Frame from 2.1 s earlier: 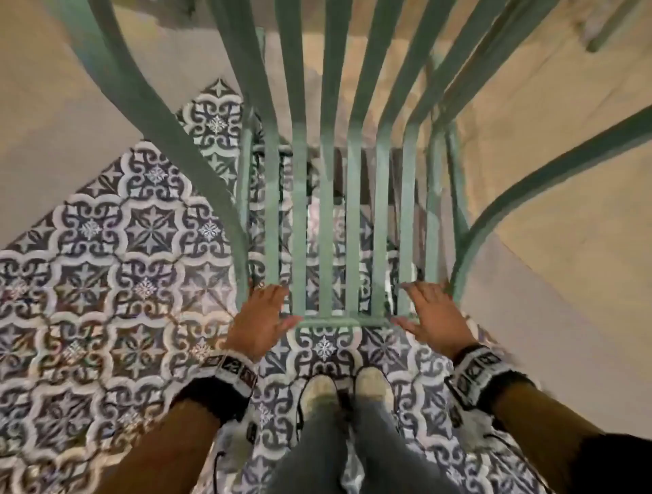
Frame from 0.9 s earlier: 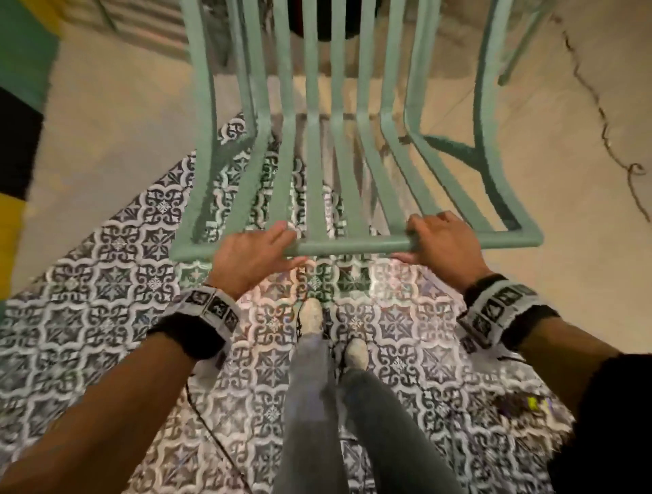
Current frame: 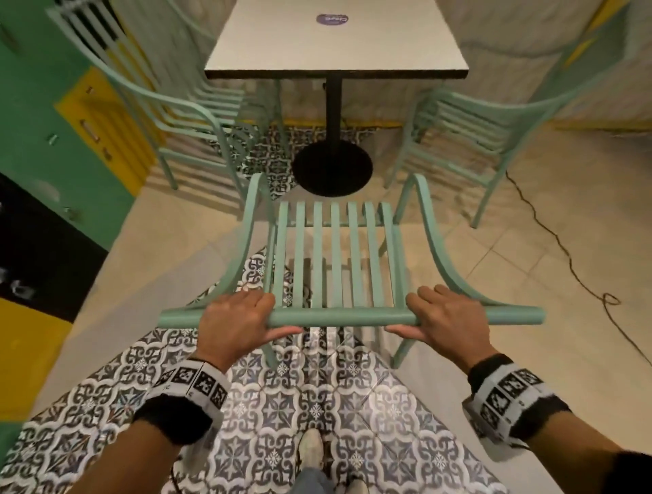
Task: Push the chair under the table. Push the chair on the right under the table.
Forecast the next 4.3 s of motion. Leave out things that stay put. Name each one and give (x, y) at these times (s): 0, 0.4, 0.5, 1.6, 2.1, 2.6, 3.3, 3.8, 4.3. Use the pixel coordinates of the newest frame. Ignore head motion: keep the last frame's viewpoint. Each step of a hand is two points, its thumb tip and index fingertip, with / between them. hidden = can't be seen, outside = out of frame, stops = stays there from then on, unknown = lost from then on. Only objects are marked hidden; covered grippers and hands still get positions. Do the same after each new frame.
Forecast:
green slatted armchair: (334, 270) (337, 230) (337, 218) (334, 183) (328, 205) stops
green slatted armchair: (489, 122) (489, 122) (489, 122) (489, 122) (489, 122) (489, 122) (525, 114) (537, 91) (503, 65)
left hand: (300, 320)/(263, 321) (312, 228)/(279, 239) (314, 204)/(281, 216) (310, 132)/(292, 146) (367, 231)/(358, 230) (500, 186)/(488, 186) (511, 104)/(486, 111) (542, 100)/(513, 109) (505, 78)/(479, 92)
right hand: (388, 320)/(422, 316) (382, 229)/(413, 235) (380, 205)/(410, 212) (376, 135)/(387, 136) (551, 264)/(549, 249) (605, 153)/(598, 153) (541, 119)/(552, 111) (578, 86)/(589, 87) (523, 74)/(536, 72)

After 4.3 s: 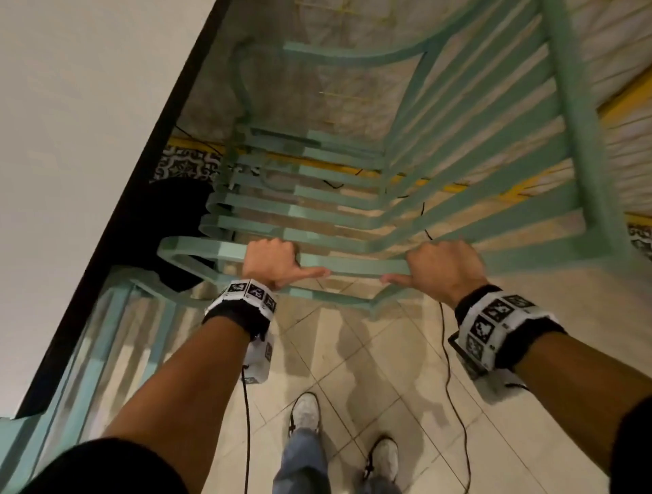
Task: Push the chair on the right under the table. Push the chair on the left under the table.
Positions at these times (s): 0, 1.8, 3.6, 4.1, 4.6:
green slatted armchair: (382, 194) (378, 117) stops

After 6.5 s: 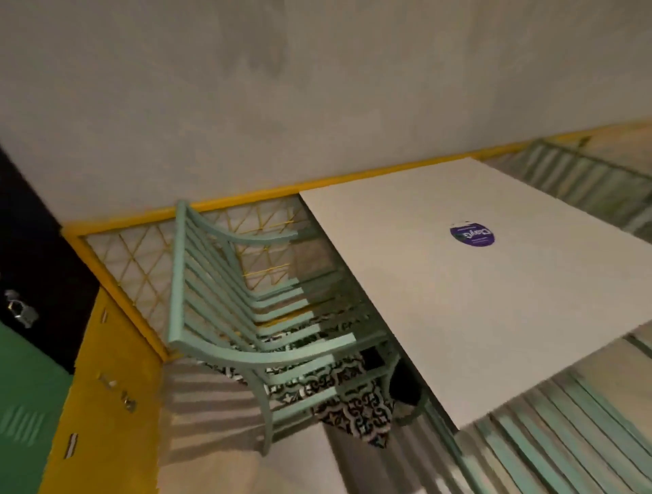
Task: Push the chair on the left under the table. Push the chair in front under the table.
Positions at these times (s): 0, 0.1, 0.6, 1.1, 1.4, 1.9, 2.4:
green slatted armchair: (560, 448) (560, 448) (560, 448) (560, 448) (560, 457) (541, 436) (533, 421)

